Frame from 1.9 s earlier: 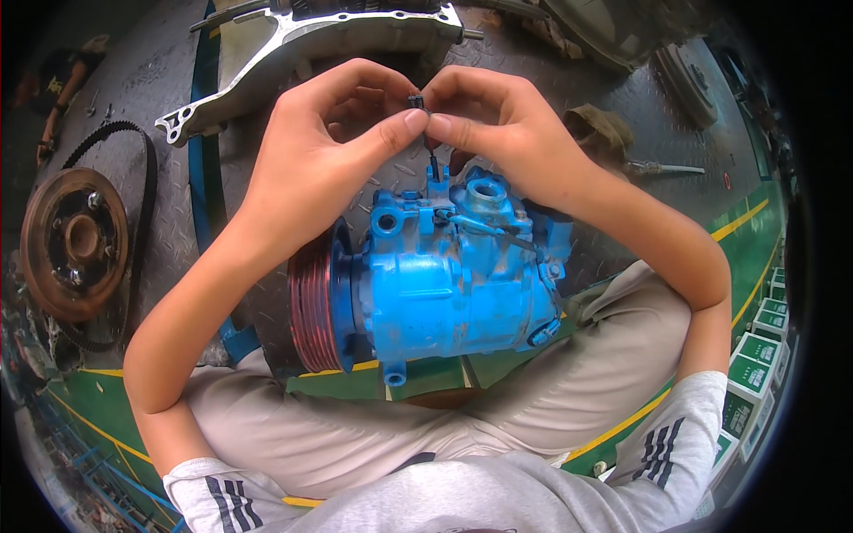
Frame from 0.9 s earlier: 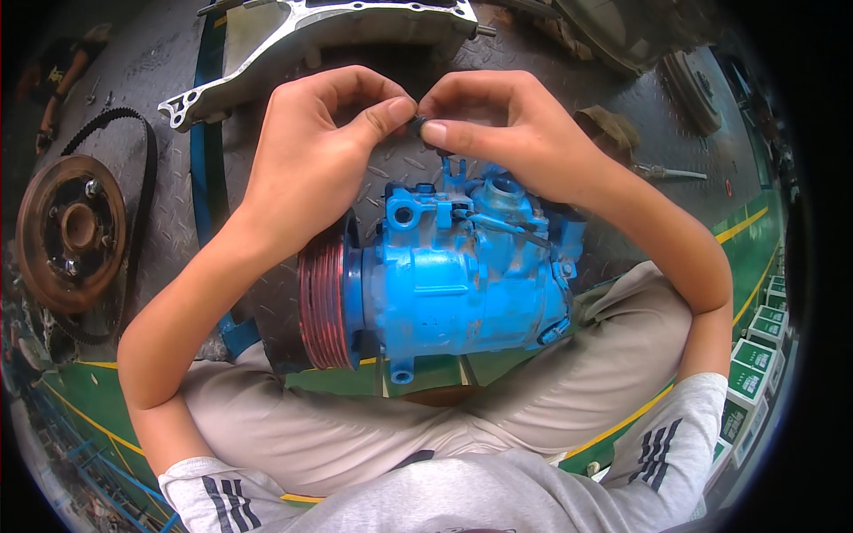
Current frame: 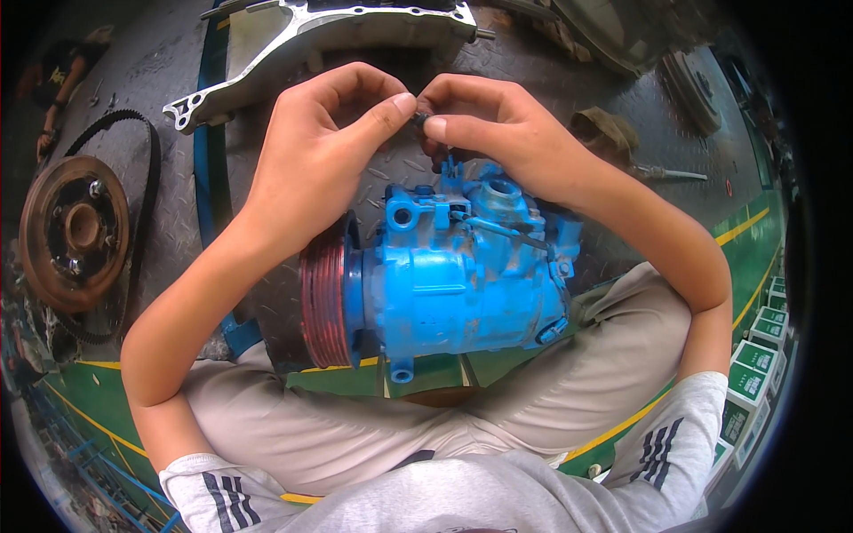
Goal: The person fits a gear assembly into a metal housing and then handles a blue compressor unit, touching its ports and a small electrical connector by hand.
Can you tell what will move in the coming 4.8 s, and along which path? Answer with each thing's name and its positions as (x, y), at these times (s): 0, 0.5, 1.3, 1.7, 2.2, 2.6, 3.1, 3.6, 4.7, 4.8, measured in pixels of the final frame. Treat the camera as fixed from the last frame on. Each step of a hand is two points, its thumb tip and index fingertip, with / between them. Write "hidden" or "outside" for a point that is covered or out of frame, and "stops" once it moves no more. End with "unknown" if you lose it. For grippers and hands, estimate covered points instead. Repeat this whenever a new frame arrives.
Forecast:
small wired electrical connector: (420, 117) (416, 113) (426, 118) (431, 121) (437, 126) (429, 122) (428, 117) (432, 122) (436, 117) (436, 115)
left hand: (413, 104)/(410, 107) (405, 93)/(404, 93) (425, 138)/(435, 109) (428, 142)/(438, 118) (430, 152)/(439, 124) (88, 117)/(198, 10) unknown
right hand: (426, 128)/(415, 127) (434, 148)/(430, 158) (441, 150)/(428, 149) (448, 155)/(439, 154) (449, 157)/(442, 158) (443, 149)/(437, 161) (448, 148)/(436, 162) (453, 147)/(440, 161) (455, 145)/(435, 147) (454, 145)/(436, 150)

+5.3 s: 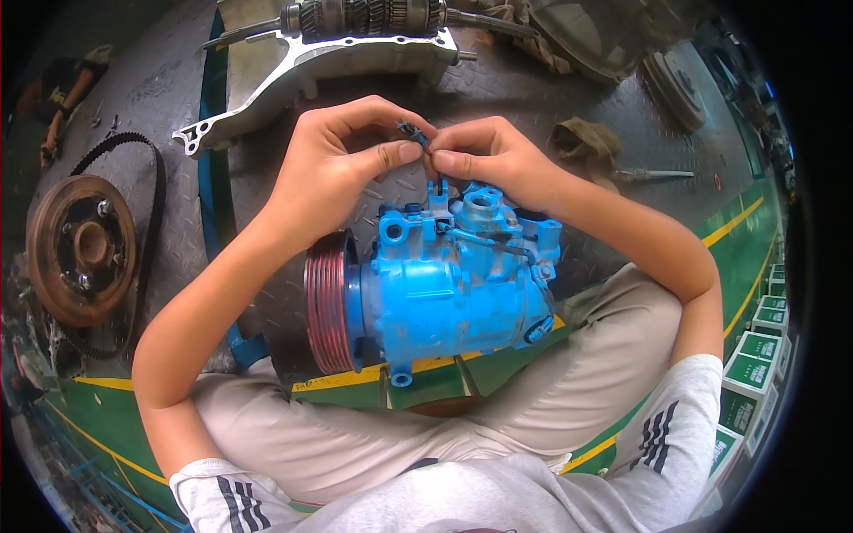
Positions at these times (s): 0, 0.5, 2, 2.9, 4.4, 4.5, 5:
small wired electrical connector: (413, 135) (426, 164) (438, 170) (442, 155) (432, 155) (436, 158) (437, 161)
left hand: (412, 155)/(426, 136) (412, 176)/(429, 154) (426, 181)/(438, 161) (427, 176)/(433, 154) (422, 168)/(438, 151) (427, 170)/(445, 153) (428, 168)/(450, 153)
right hand: (435, 162)/(419, 170) (457, 166)/(424, 156) (464, 172)/(445, 161) (461, 161)/(440, 141) (459, 160)/(431, 144) (459, 161)/(431, 147) (458, 161)/(437, 150)

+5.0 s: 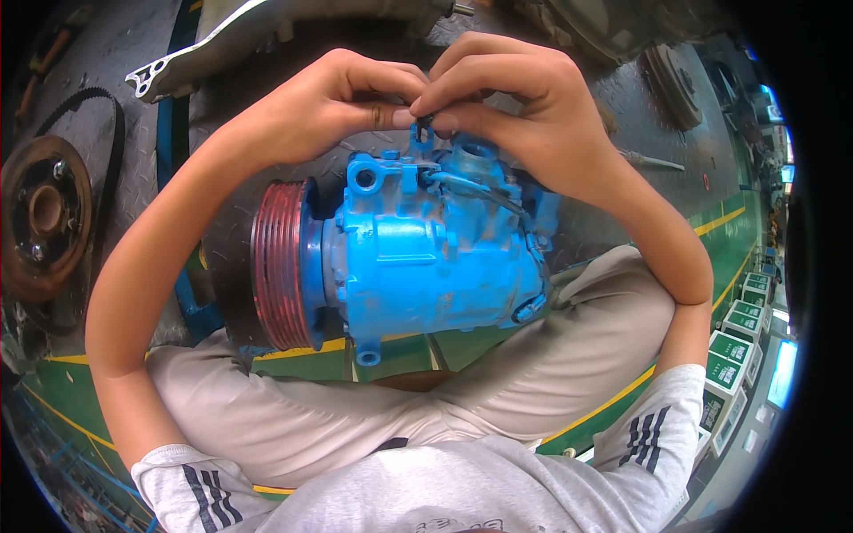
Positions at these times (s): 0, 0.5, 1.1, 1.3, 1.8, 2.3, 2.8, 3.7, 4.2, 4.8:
blue compressor with red pulley: (404, 247) (404, 247) (440, 181) (469, 221) (370, 239) (420, 275) (425, 290) (420, 287) (414, 286) (423, 277)
left hand: (413, 130)/(440, 115) (404, 145)/(430, 132) (363, 92)/(368, 62) (367, 113)/(348, 88) (321, 146)/(343, 99) (372, 198)/(389, 134) (394, 221)/(409, 137) (401, 235)/(396, 109) (392, 234)/(389, 111) (397, 235)/(391, 99)
right hand: (450, 124)/(427, 108) (461, 121)/(425, 115) (632, 162)/(629, 131) (634, 335)/(651, 323) (629, 375)/(658, 377) (635, 371)/(662, 370) (567, 214)/(539, 177) (422, 170)/(405, 162) (409, 166)/(392, 159) (407, 157)/(388, 154)

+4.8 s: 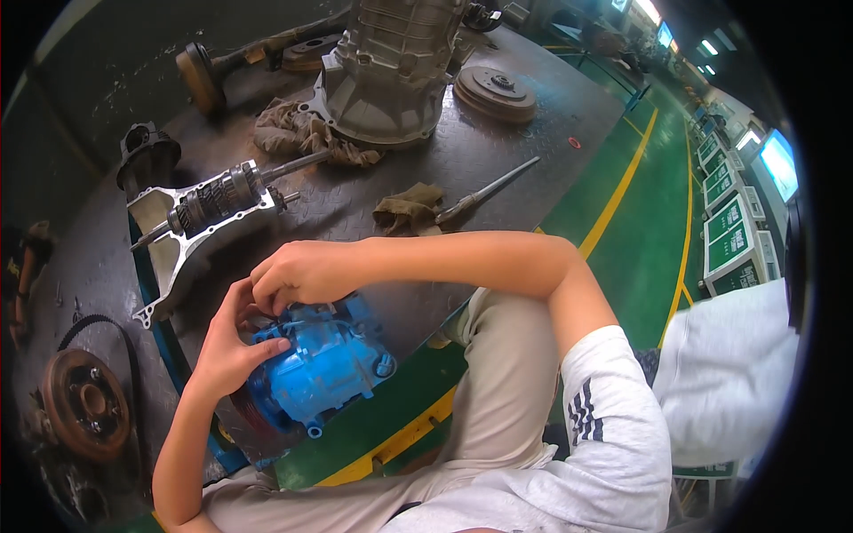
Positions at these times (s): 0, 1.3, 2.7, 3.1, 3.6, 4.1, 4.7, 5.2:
large grey gearbox housing: (389, 67) (386, 52) (393, 68) (409, 67) (424, 61) (413, 65) (414, 66) (420, 49)
right hand: (282, 308)/(273, 311) (495, 17)/(501, 15) (503, 34)/(513, 24) (520, 28)/(528, 23) (526, 36)/(536, 30) (489, 10)/outside (487, 2)/outside (487, 1)/outside

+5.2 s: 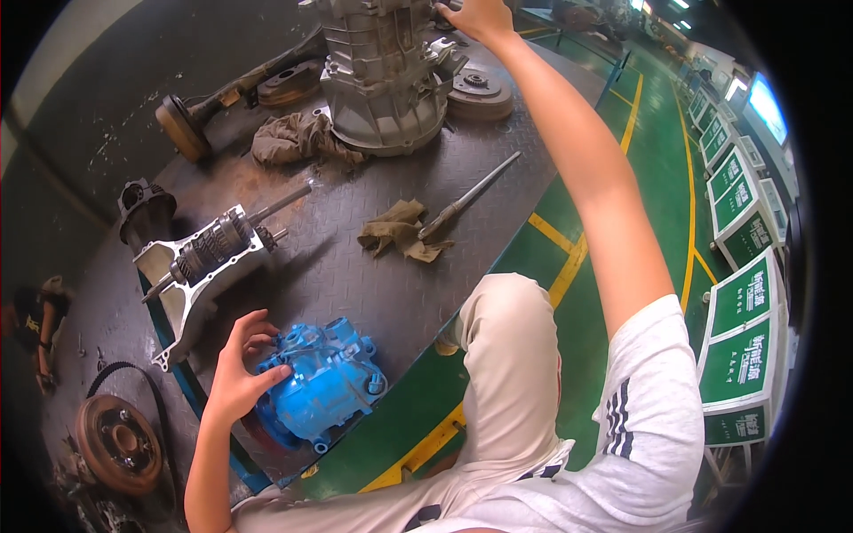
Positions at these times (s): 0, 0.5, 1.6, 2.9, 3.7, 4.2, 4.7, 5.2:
blue compressor with red pulley: (315, 386) (315, 386) (320, 384) (320, 384) (320, 387) (321, 386) (326, 381) (330, 377)
large grey gearbox housing: (382, 67) (389, 65) (393, 60) (375, 56) (377, 51) (379, 45) (373, 55) (303, 195)
left hand: (289, 373)/(266, 313) (289, 371)/(267, 311) (294, 374)/(270, 312) (298, 375)/(272, 317) (300, 371)/(287, 333) (302, 366)/(290, 330) (306, 357)/(298, 324) (313, 346)/(303, 312)
right hand: (437, 5)/outside (453, 20)/(474, 7) outside outside outside (442, 2)/outside (395, 4)/outside (309, 319)/(297, 308)

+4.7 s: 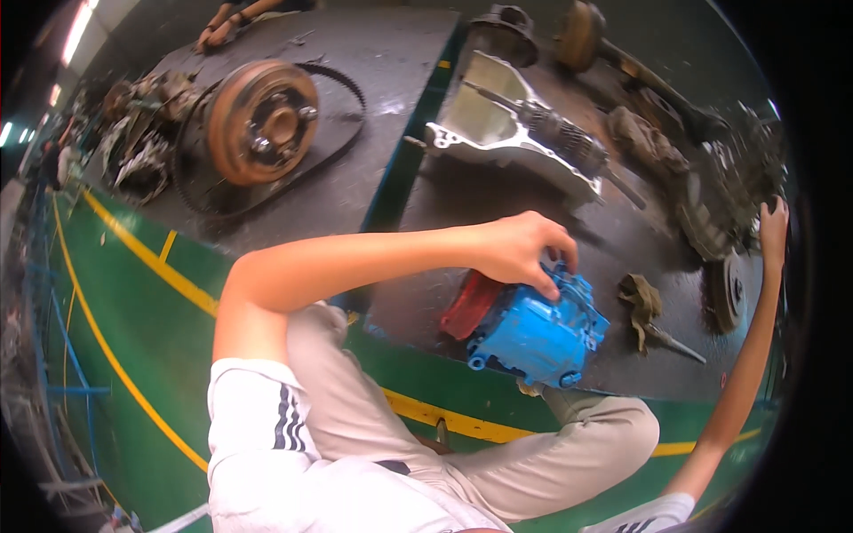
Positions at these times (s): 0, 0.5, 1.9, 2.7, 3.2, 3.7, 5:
blue compressor with red pulley: (529, 325) (529, 325) (526, 321) (523, 320) (533, 287) (528, 281) (563, 315)
large grey gearbox housing: (730, 193) (703, 228) stops
left hand: (549, 297)/(566, 271) (558, 297)/(576, 270) (548, 292)/(558, 258) (469, 319)/(518, 299) (495, 256)/(524, 202) (449, 301)/(514, 202) (561, 264)/(583, 218)
right hand: (770, 197)/(778, 183) (584, 283)/(588, 267) (577, 288)/(573, 268) (546, 312)/(578, 262) (557, 303)/(574, 234) (546, 335)/(560, 252) (597, 321)/(628, 257)

